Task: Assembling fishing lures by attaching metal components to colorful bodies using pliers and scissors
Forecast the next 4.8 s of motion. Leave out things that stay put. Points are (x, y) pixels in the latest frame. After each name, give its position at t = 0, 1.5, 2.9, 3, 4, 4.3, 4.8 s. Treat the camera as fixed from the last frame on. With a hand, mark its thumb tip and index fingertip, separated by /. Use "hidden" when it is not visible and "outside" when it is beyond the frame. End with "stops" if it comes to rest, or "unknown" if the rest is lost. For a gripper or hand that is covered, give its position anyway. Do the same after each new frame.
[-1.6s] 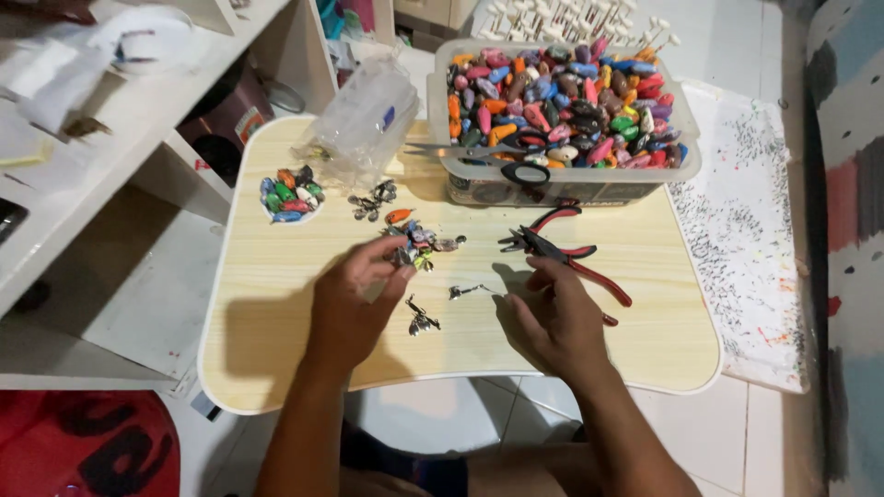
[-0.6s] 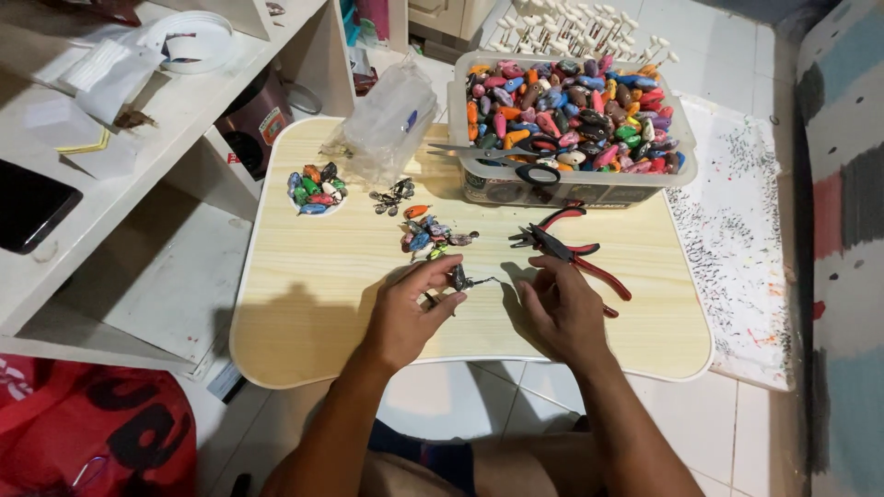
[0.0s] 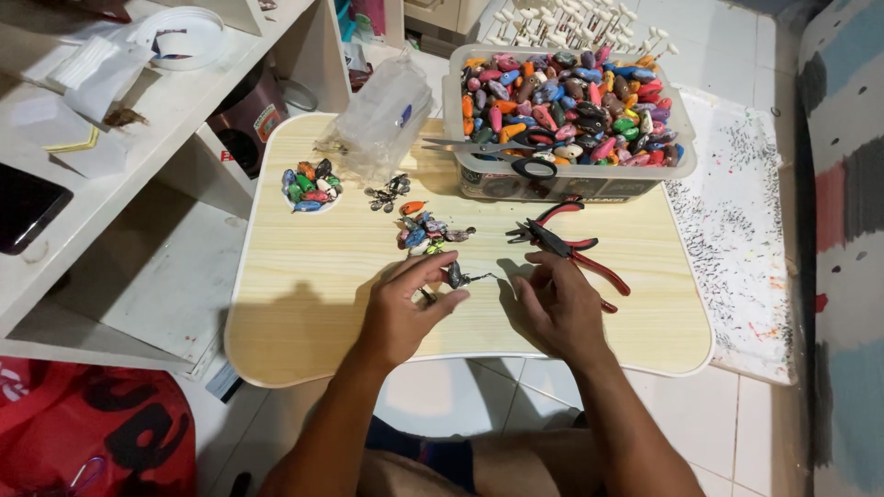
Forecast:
black-handled scissors: (503, 152) (503, 152) (478, 307) (490, 311) (468, 307) stops
black lure body: (453, 275) (420, 254) (425, 256) (424, 253) (413, 235) stops
left hand: (462, 296)/(456, 255) (428, 275)/(402, 222) (413, 261)/(426, 240) (412, 258)/(427, 239) (407, 247)/(417, 224) stops
right hand: (518, 282)/(527, 257) (499, 291)/(510, 261) (483, 355)/(482, 358) (486, 360)/(490, 363) (478, 356)/(483, 365) (476, 361)/(481, 362) (470, 359)/(483, 362)

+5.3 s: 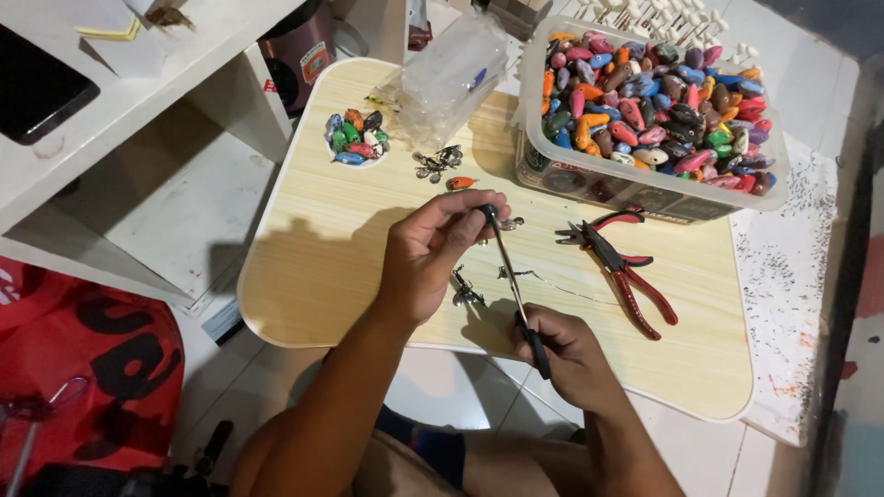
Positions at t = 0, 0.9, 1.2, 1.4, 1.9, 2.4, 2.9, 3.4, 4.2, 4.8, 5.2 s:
black-handled scissors: (518, 298) (519, 301) (516, 300) (516, 300) (521, 305) (520, 305) (538, 307) (537, 296) (543, 306) stops
black lure body: (488, 213) (488, 213) (486, 214) (484, 212) (478, 212) (477, 213) (474, 219) (495, 249) (505, 272) stops
left hand: (478, 224)/(492, 200) (481, 226)/(494, 202) (479, 218)/(490, 197) (475, 216)/(487, 197) (470, 216)/(483, 195) (466, 218)/(473, 179) (470, 225)/(484, 205) (492, 252)/(501, 234) (499, 276)/(506, 253) (502, 286)/(501, 257) (504, 284)/(503, 258)
right hand: (514, 350)/(526, 357) (512, 352)/(526, 360) (516, 349)/(531, 368) (517, 350)/(533, 369) (527, 358)/(535, 370) (535, 366)/(533, 372) (544, 362)/(542, 364) (535, 344)/(570, 321) (540, 350)/(579, 330) stops

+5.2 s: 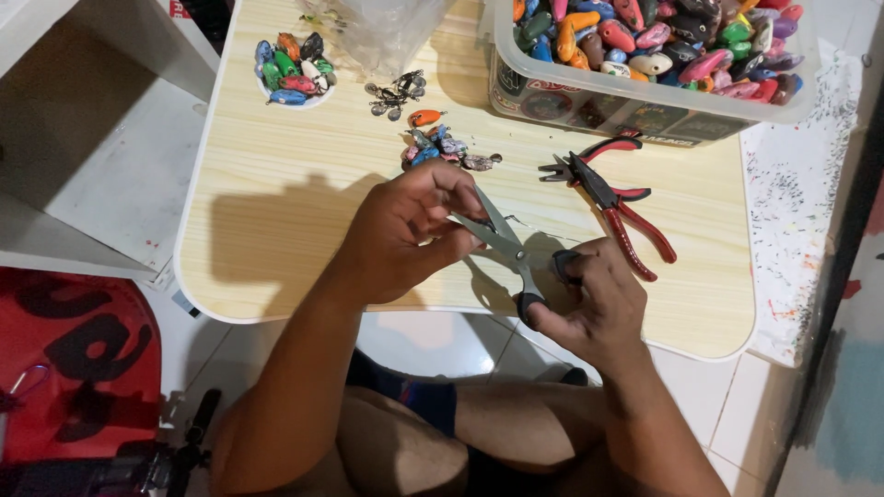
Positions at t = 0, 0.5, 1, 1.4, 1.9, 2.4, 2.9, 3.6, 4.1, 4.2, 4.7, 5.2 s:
black-handled scissors: (521, 255) (520, 256) (520, 257) (520, 259) (545, 240) (575, 187) (593, 179) (595, 188) stops
black lure body: (479, 228) (480, 228) (479, 229) (480, 230) (485, 216) (481, 206) (482, 203) (484, 205) stops
left hand: (475, 238)/(472, 207) (474, 239)/(472, 210) (472, 238)/(471, 212) (472, 236)/(470, 214) (476, 219)/(482, 194) (493, 226)/(491, 190) (491, 218)/(492, 190) (485, 227)/(486, 203) (488, 228)/(491, 196) (489, 230)/(491, 190) (487, 231)/(499, 194) (489, 236)/(500, 198)
right hand: (520, 300)/(565, 283) (520, 302)/(562, 283) (520, 301)/(558, 285) (518, 305)/(555, 289) (536, 295)/(569, 291) (570, 243)/(609, 235) (594, 236)/(631, 220) (609, 237)/(638, 214) (614, 242)/(643, 222) (612, 242)/(639, 224) (611, 243)/(637, 220) (609, 239)/(638, 231)

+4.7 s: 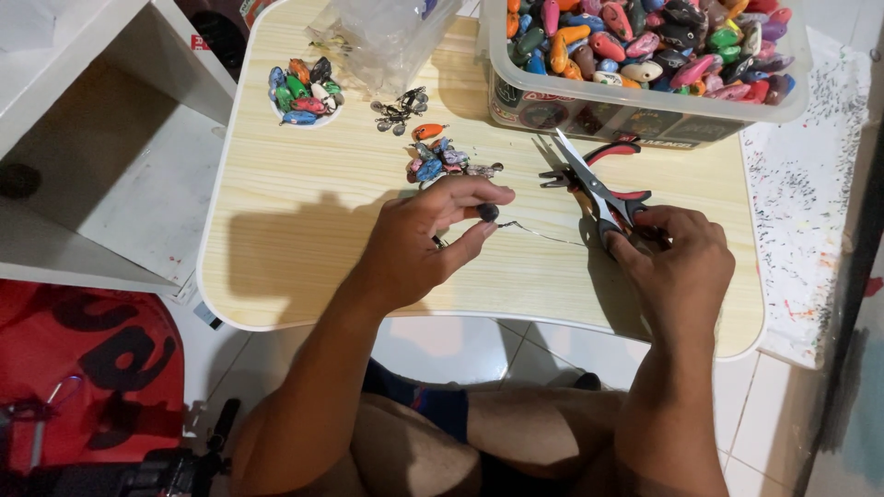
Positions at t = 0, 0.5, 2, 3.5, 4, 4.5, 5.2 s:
black-handled scissors: (597, 191) (597, 190) (520, 233) (517, 232) (514, 232) (514, 235) (559, 224)
left hand: (489, 235)/(499, 198) (492, 240)/(500, 203) (473, 216)/(477, 193) (476, 218)/(477, 195) (476, 215)/(478, 196) (476, 216)/(477, 194) (471, 205)/(484, 188)
right hand: (615, 244)/(641, 221) (613, 240)/(641, 231) (525, 274)/(561, 256) (517, 274)/(562, 261) (516, 278)/(558, 264) (512, 279)/(552, 267) (551, 269)/(594, 253)

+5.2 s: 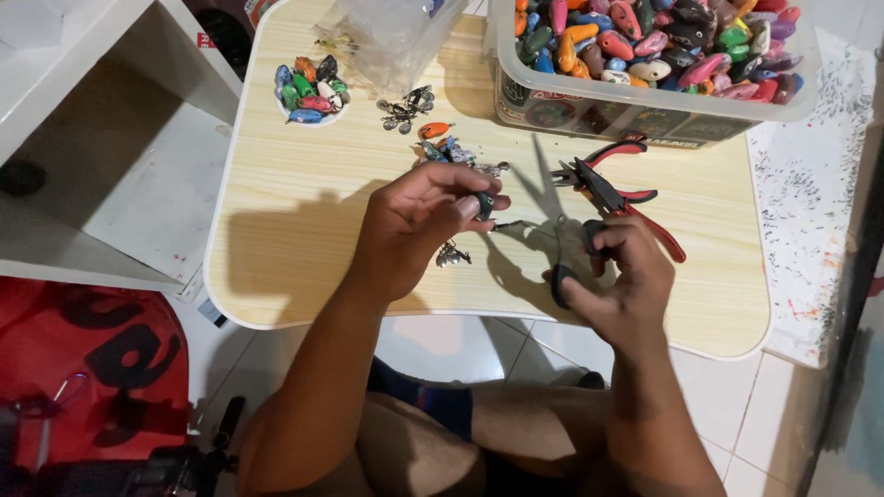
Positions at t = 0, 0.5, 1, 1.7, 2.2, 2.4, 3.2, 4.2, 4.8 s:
black-handled scissors: (561, 221) (526, 240) (524, 240) (526, 241) (527, 241) (529, 242) (567, 211) (552, 222) (518, 241)
left hand: (472, 202)/(485, 185) (473, 218)/(479, 197) (479, 222)/(483, 201) (479, 224)/(483, 203) (478, 224)/(481, 206) (480, 225)/(481, 206) (470, 201)/(485, 192) (486, 226)/(488, 197) (469, 219)/(472, 196)
right hand: (553, 265)/(596, 250) (529, 279)/(574, 254) (529, 275)/(575, 256) (532, 277)/(576, 260) (533, 274)/(578, 262) (535, 271)/(582, 262) (565, 258)/(601, 251) (553, 269)/(594, 256) (524, 283)/(573, 262)

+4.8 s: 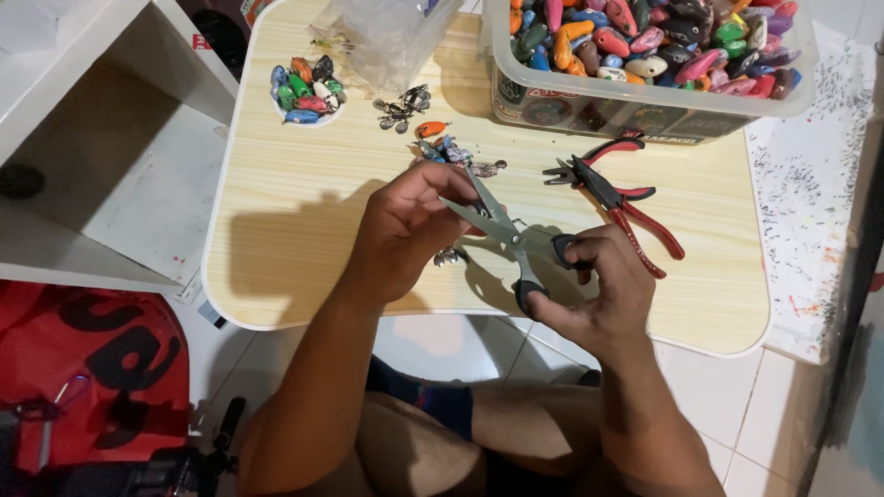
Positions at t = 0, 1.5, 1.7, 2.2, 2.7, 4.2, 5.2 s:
black-handled scissors: (517, 240) (521, 242) (521, 243) (523, 243) (525, 245) (592, 187) (604, 192)
left hand: (467, 218)/(470, 196) (469, 220)/(466, 203) (468, 220)/(467, 204) (469, 224)/(466, 204) (471, 226)/(470, 205) (494, 220)/(496, 191) (481, 231)/(495, 214)
right hand: (523, 282)/(572, 261) (528, 272)/(574, 263) (526, 274)/(574, 263) (527, 273)/(577, 266) (532, 273)/(581, 266) (600, 242)/(635, 229) (619, 243)/(635, 231)

